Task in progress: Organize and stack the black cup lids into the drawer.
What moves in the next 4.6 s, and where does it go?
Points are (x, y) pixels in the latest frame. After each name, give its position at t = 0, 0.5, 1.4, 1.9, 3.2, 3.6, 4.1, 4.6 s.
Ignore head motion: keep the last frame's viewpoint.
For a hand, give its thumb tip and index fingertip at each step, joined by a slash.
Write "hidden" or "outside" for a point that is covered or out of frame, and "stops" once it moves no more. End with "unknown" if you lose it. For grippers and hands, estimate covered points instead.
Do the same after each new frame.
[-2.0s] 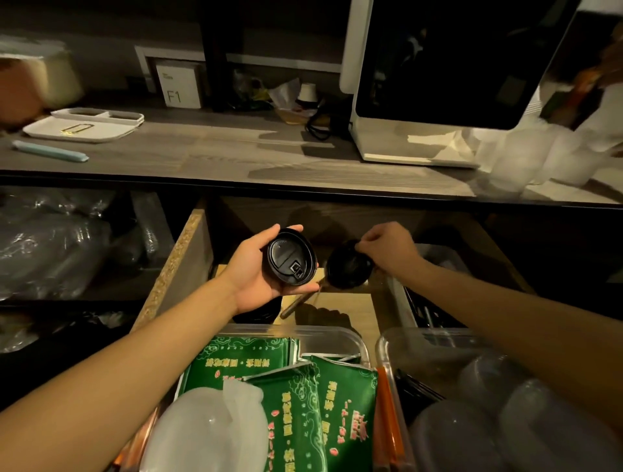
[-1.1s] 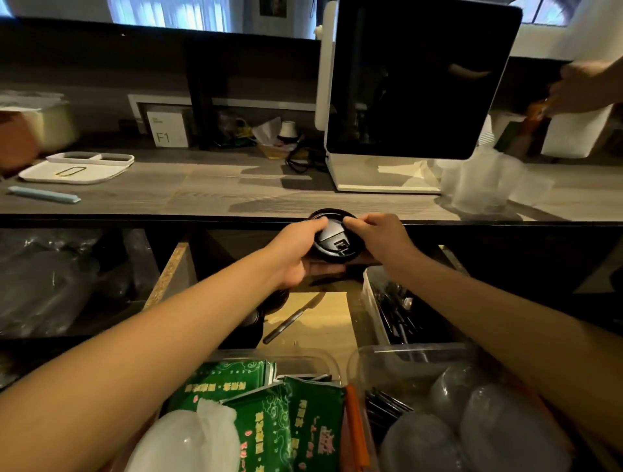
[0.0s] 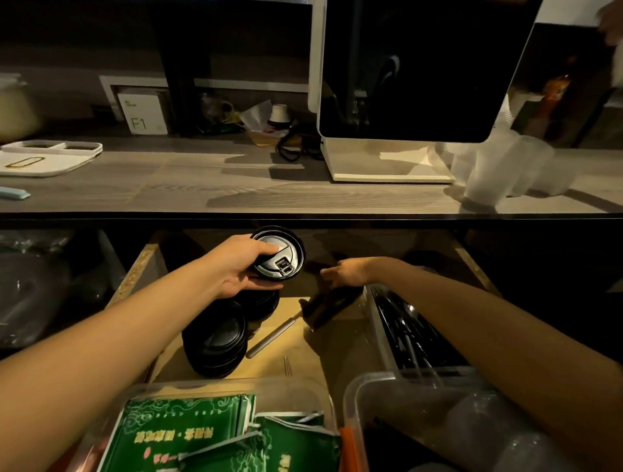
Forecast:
small stack of black cup lids: (276, 254) (272, 260) (260, 258) (329, 308) (334, 354) stops
metal fork: hidden (331, 315) (356, 231) (434, 267) (470, 237) (434, 289) hidden hidden
metal table knife: hidden hidden hidden hidden hidden (338, 315) (325, 314) (297, 319)
left hand: (279, 254)/(281, 247) (275, 258)/(278, 251) (253, 251)/(256, 251) (312, 293)/(322, 294) (415, 229)/(433, 273) (343, 245)/(330, 267) (353, 301)/(338, 296) (327, 290)/(324, 294)
right hand: (328, 274)/(323, 278) (344, 315)/(326, 302) (342, 191)/(345, 198) (420, 211)/(421, 218) (472, 202)/(453, 205) (434, 267)/(438, 276) (395, 233)/(391, 241) (399, 242)/(394, 240)

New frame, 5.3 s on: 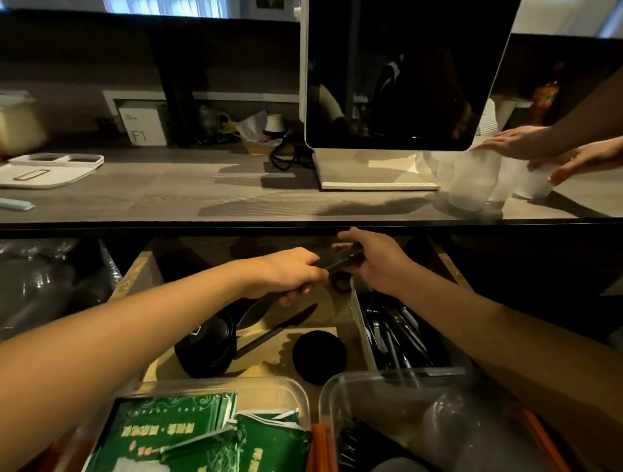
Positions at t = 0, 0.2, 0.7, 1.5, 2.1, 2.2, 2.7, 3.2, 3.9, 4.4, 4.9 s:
metal table knife: (300, 285) (291, 282) (252, 272) (235, 274) (342, 263) (374, 270) hidden hidden hidden hidden hidden
small red-handled tool: hidden hidden hidden (326, 276) (395, 256) (407, 275) (409, 318) stops
small metal wire clip: hidden hidden hidden hidden hidden hidden hidden hidden hidden (330, 325) (320, 277)
left hand: (326, 273)/(324, 281) (325, 269)/(322, 279) (282, 249)/(285, 264) (264, 249)/(268, 263) (345, 226)/(359, 238) (372, 249)/(388, 256) (375, 241)/(384, 271) (304, 264)/(310, 289) (353, 324)/(353, 302) (330, 320)/(324, 317) (314, 276)/(316, 277)
right hand: (348, 232)/(338, 236) (333, 227)/(318, 234) (333, 286)/(335, 267) (316, 281)/(319, 276) (393, 235)/(387, 240) (406, 254)/(402, 260) (400, 249)/(390, 260) (330, 290)/(325, 299) (383, 259)/(376, 264) (376, 264)/(369, 267) (324, 292)/(320, 300)

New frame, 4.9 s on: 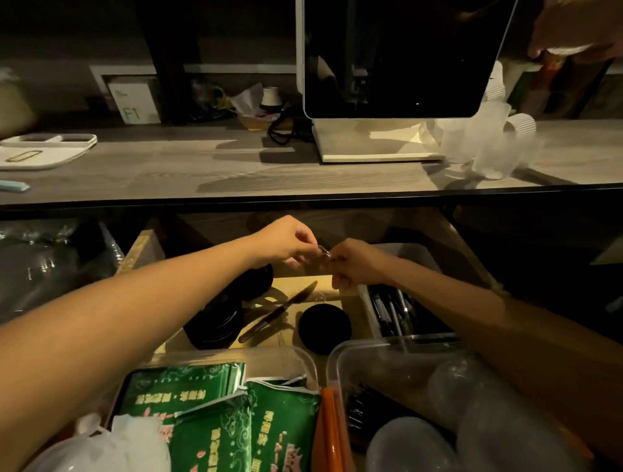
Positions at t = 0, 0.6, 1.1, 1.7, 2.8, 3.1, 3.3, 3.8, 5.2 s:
metal table knife: (278, 311) (296, 299) (285, 305) (243, 259) (409, 259) (415, 294) hidden hidden hidden
metal clip with ring handle: (280, 339) (280, 339) (280, 339) (280, 339) hidden hidden hidden hidden (174, 241)
left hand: (318, 250)/(319, 251) (301, 299)/(295, 293) (293, 278)/(289, 268) (257, 233)/(268, 230) (350, 211)/(353, 230) (376, 233)/(384, 264) (354, 223)/(363, 249) (222, 249)/(231, 258) (156, 248)/(169, 261)
right hand: (328, 265)/(324, 273) (318, 260)/(320, 266) (328, 263)/(329, 269) (315, 292)/(329, 287) (393, 242)/(380, 238) (407, 268)/(411, 267) (377, 249)/(371, 246) (271, 323)/(272, 314) (183, 233)/(179, 245)

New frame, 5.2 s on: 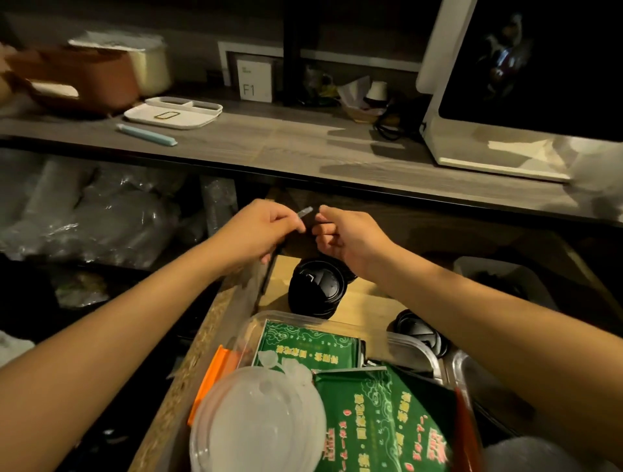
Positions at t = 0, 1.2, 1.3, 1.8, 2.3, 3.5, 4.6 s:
few black cup lids: hidden hidden (346, 291) (378, 313) (375, 310) (356, 276) hidden
metal clip with ring handle: (301, 214) (249, 210) (253, 198) (300, 252) (299, 259) (305, 266) (296, 215)
left hand: (296, 218)/(305, 231) (240, 212)/(257, 213) (243, 202)/(263, 207) (307, 252)/(317, 255) (311, 259)/(320, 262) (320, 260)/(329, 260) (303, 222)/(318, 230)
right hand: (318, 209)/(312, 219) (300, 224)/(283, 244) (305, 216)/(290, 231) (366, 268)/(367, 272) (373, 317)/(359, 298) (358, 262)/(361, 271) (363, 231)/(368, 230)

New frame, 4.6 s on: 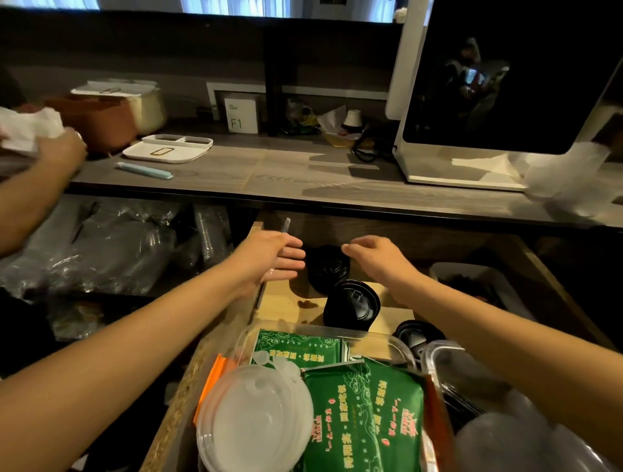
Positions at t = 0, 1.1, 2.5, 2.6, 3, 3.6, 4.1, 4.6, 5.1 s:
small stack of black cup lids: (419, 340) (419, 340) (419, 340) (419, 340) (419, 340) (419, 340) (413, 335) (402, 308) (339, 252)
metal clip with ring handle: (283, 234) (234, 240) hidden hidden hidden hidden hidden hidden hidden
metal fork: hidden (249, 295) (482, 241) (508, 252) (536, 311) hidden hidden hidden hidden
metal knife: hidden hidden (420, 218) (453, 228) (514, 283) hidden hidden hidden hidden
left hand: (288, 239)/(302, 246) (235, 243)/(249, 239) (409, 231)/(427, 248) (441, 245)/(459, 254) (525, 272)/(540, 292) (428, 244)/(426, 267) (367, 254)/(359, 261) (341, 238)/(345, 254) (312, 230)/(301, 239)
right hand: (341, 244)/(347, 243) (254, 281)/(248, 287) (462, 242)/(440, 243) (497, 246)/(469, 254) (527, 278)/(518, 280) (451, 270)/(444, 271) (409, 337)/(391, 321) (399, 287)/(391, 284) (358, 250)/(356, 245)

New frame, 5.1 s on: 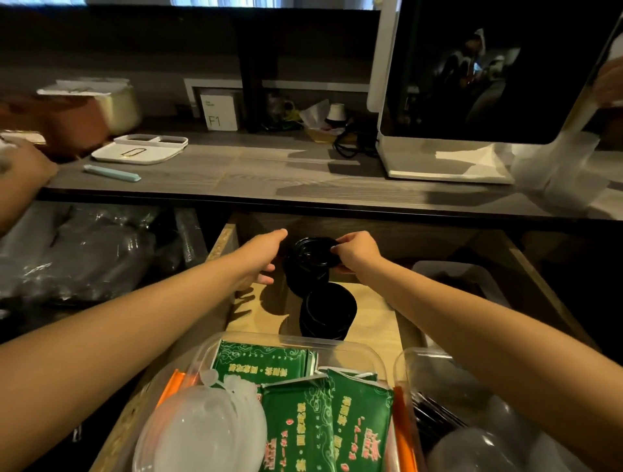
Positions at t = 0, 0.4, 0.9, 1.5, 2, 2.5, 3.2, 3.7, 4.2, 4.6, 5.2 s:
tall stack of black cup lids: (328, 311) (328, 311) (328, 311) (328, 311) (328, 311) (317, 313) (287, 340) (287, 340) (287, 340) hidden hidden
stack of black cup lids: (306, 273) (307, 274) (294, 280) (258, 306) (230, 324) stops
translucent white lids: (201, 436) (201, 436) (201, 436) (201, 436) (201, 436) (201, 436) (201, 436) (209, 430) (221, 410) (266, 325) (359, 288)
left hand: (284, 232)/(275, 241) (297, 252)/(289, 238) (288, 255)/(284, 250) (263, 236)/(257, 250) (246, 235)/(254, 247) (275, 259)/(279, 283) (238, 249)/(258, 264) (182, 379)/(191, 408) (174, 411)/(190, 411) (229, 318)/(244, 300) (350, 279)/(354, 281)
right hand: (335, 251)/(332, 246) (317, 255)/(323, 258) (303, 261)/(305, 267) (261, 286)/(263, 290) (243, 295)/(245, 303) (309, 317)/(311, 306) (280, 275)/(281, 274) (205, 449)/(251, 436) (224, 430)/(253, 403) (285, 332)/(284, 318) (369, 284)/(376, 280)

